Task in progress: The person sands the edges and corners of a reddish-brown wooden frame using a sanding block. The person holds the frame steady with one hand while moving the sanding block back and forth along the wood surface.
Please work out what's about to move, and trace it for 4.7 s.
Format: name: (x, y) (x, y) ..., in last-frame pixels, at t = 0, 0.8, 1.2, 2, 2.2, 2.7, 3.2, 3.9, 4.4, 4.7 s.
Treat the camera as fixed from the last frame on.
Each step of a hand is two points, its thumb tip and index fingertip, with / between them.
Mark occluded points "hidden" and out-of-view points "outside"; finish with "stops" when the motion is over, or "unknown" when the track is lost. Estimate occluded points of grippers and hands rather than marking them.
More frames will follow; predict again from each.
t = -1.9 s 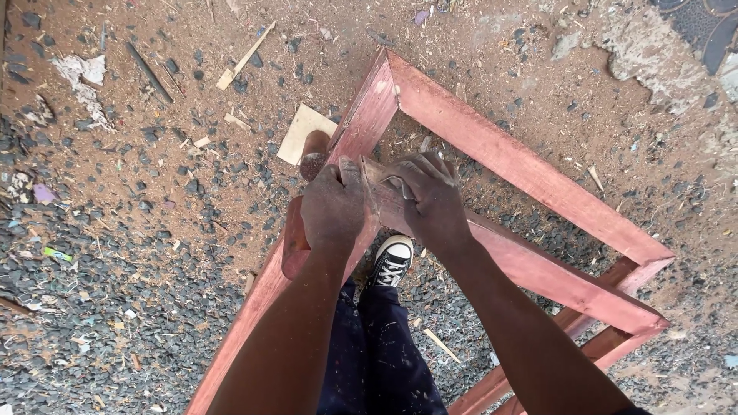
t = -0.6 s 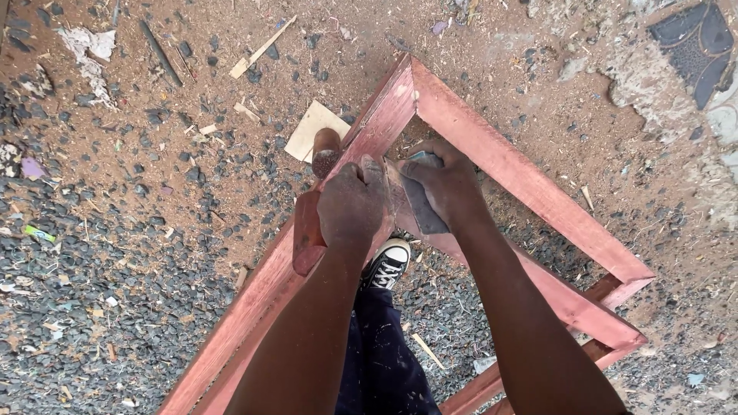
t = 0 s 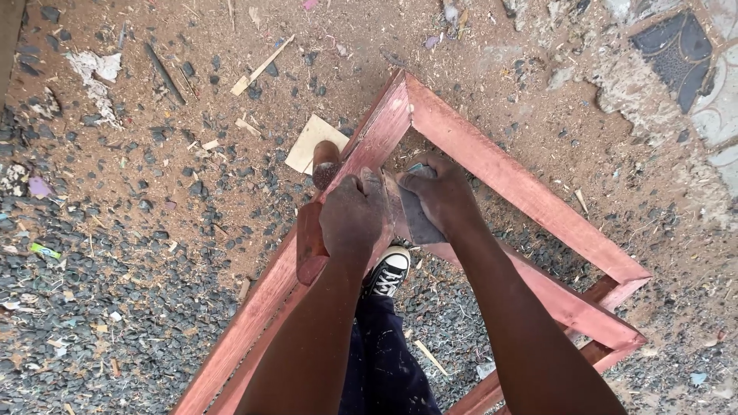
grey and blue sanding block: (420, 205) (418, 208) (413, 198) (418, 205) (406, 187) (461, 183) (445, 218) (426, 189) (409, 184) (409, 190)
left hand: (370, 176)/(368, 201) (370, 178)/(368, 204) (370, 175)/(366, 205) (361, 184)/(362, 205) stops
right hand: (399, 187)/(401, 175) (398, 187)/(401, 178) (396, 178)/(396, 168) (401, 184)/(399, 171) (388, 168)/(391, 158) (457, 198)/(452, 167) (420, 223)/(406, 222) (417, 180)/(411, 141) (389, 172)/(395, 142) (389, 172)/(400, 149)

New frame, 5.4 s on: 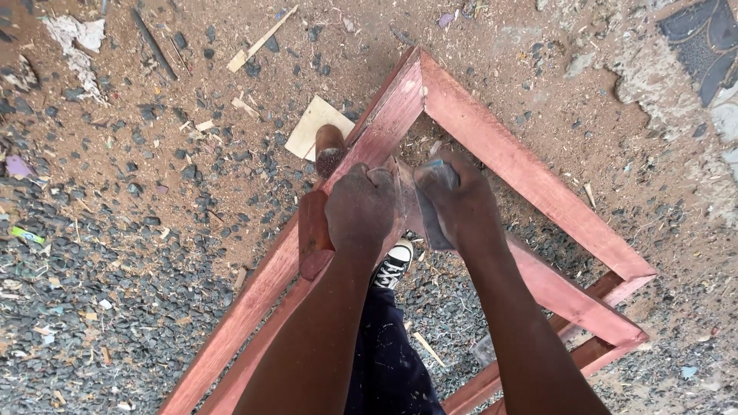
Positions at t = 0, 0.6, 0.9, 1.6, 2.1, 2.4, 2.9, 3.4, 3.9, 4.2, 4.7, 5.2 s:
grey and blue sanding block: (434, 205) (418, 178) (511, 226) (509, 229) (512, 236) (454, 243) (479, 280) (478, 279) (471, 282) stops
left hand: (370, 175)/(375, 193) (374, 177)/(375, 190) (370, 178)/(371, 191) (371, 183)/(374, 191) (368, 178)/(371, 188) (353, 180)/(367, 195) (383, 177)/(382, 193) (423, 147)/(402, 140) (435, 221)/(452, 184) (395, 199)/(406, 161) (404, 188)/(418, 173) (403, 214)/(430, 182)
right hand: (415, 181)/(422, 160) (412, 154)/(419, 134) (494, 216)/(513, 174) (495, 230)/(482, 210) (491, 246)/(496, 214) (436, 247)/(415, 236) (456, 263)/(466, 266) (455, 262)/(467, 263) (444, 260)/(457, 260) (441, 260)/(455, 260) (442, 257)/(460, 264) (443, 259)/(459, 264)

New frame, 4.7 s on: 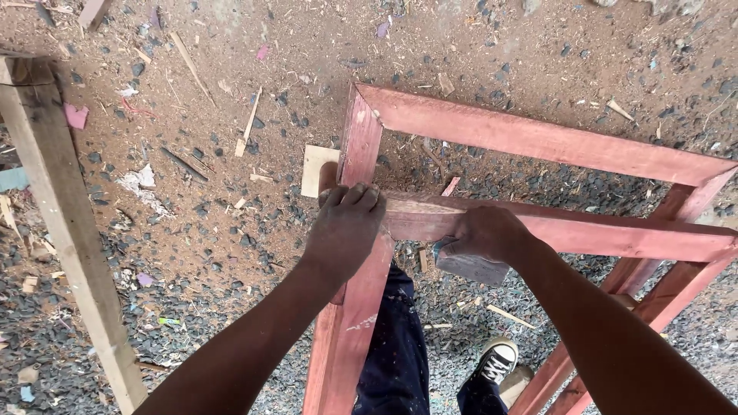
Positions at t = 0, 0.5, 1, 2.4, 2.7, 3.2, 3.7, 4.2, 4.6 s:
grey and blue sanding block: (470, 263) (471, 265) (479, 266) (474, 263) (473, 265) (472, 267) (458, 246) (367, 125) (379, 159)
left hand: (374, 215)/(380, 199) (383, 234)/(392, 202) (445, 226)/(446, 204) (370, 189)/(371, 194) (376, 190)/(371, 196) (396, 223)/(356, 210) (404, 229)/(357, 208) stops
right hand: (435, 254)/(460, 250) (437, 255)/(460, 251) (441, 256)/(457, 249) (446, 253)/(464, 248) (446, 253)/(464, 250) (441, 256)/(464, 252) (450, 229)/(453, 235) (352, 124)/(354, 116) (372, 154)/(366, 142)

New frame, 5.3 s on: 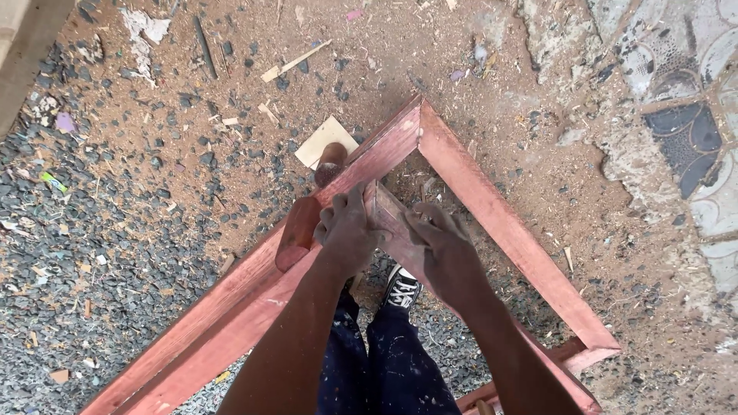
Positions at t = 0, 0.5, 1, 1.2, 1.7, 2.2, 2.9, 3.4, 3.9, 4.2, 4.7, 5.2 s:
grey and blue sanding block: (431, 225) (410, 218) (415, 215) (417, 223) (417, 224) (410, 217) (436, 220) (423, 215) (413, 228) (407, 227) (388, 213) (380, 201)
left hand: (391, 234)/(364, 183) (392, 234)/(365, 183) (388, 233)/(365, 185) (391, 235)/(365, 187) (386, 229)/(365, 187) (388, 230)/(364, 186) (393, 235)/(366, 186) (390, 233)/(365, 190) (385, 220)/(362, 186) (387, 230)/(363, 184) stops
right hand: (424, 244)/(404, 215) (402, 217)/(394, 201) (407, 201)/(415, 188) (405, 205)/(419, 189) (400, 200)/(421, 185) (398, 194)/(412, 194) (421, 235)/(408, 218) (407, 222)/(395, 205) (389, 242)/(390, 214) (401, 249)/(394, 213) (378, 238)/(368, 191) (370, 218)/(356, 181)

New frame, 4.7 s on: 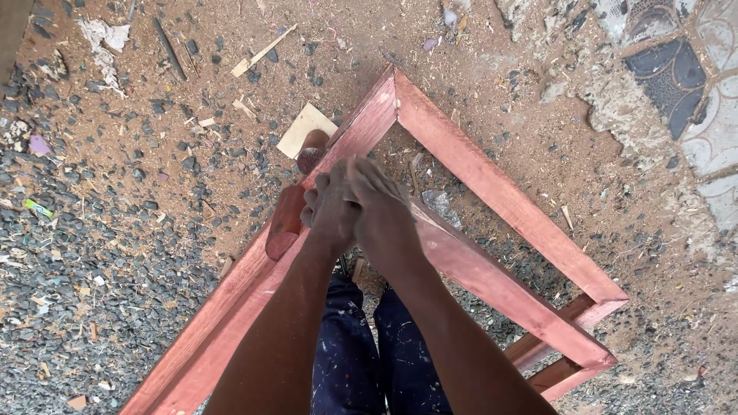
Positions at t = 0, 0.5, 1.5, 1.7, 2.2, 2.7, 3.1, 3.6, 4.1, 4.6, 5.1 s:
grey and blue sanding block: (375, 184) (364, 172) (511, 277) (503, 273) (483, 265) (479, 262) (476, 259) (450, 271) (407, 203) (398, 217) (423, 223)
left hand: (380, 206)/(351, 162) (376, 206)/(349, 168) (379, 210)/(341, 154) (383, 239)/(405, 200) (355, 195)/(348, 161) (410, 247)/(424, 214) (362, 193)/(369, 167) (362, 218)/(338, 182) (367, 192)/(338, 162) (365, 198)/(338, 165) (360, 211)/(323, 194)
right hand: (367, 210)/(352, 165) (356, 190)/(337, 155) (507, 276)/(503, 254) (500, 277)/(496, 254) (475, 264)/(478, 244) (474, 264)/(470, 246) (465, 261)/(468, 241) (457, 252)/(453, 230) (389, 183)/(395, 165) (375, 198)/(396, 187) (416, 210)/(424, 197)

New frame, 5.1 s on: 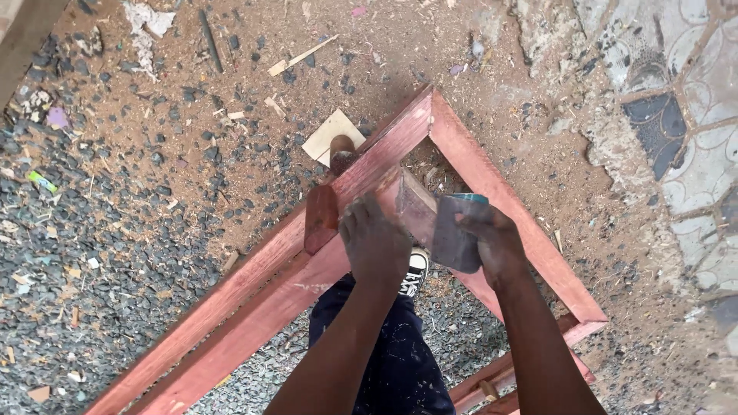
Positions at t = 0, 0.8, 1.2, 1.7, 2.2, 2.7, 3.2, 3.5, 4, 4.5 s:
grey and blue sanding block: (459, 232) (367, 194) (371, 194) (391, 180) (388, 180) (401, 167) (397, 179) (409, 171) (372, 213) (398, 156)
left hand: (400, 216)/(367, 197) (348, 260)/(306, 236) (354, 256)/(313, 234) (351, 259)/(312, 238) (340, 256)/(306, 235) (343, 257)/(306, 232) (343, 258)/(306, 232) (347, 257)/(307, 231) (343, 256)/(305, 233) (342, 246)/(308, 233)
right hand: (455, 219)/(460, 208) (343, 231)/(340, 219) (347, 228)/(349, 227) (367, 211)/(365, 205) (356, 210)/(366, 207) (370, 194)/(378, 192) (391, 223)/(372, 196) (396, 197)/(376, 186) (375, 228)/(350, 232) (409, 161)/(391, 160)

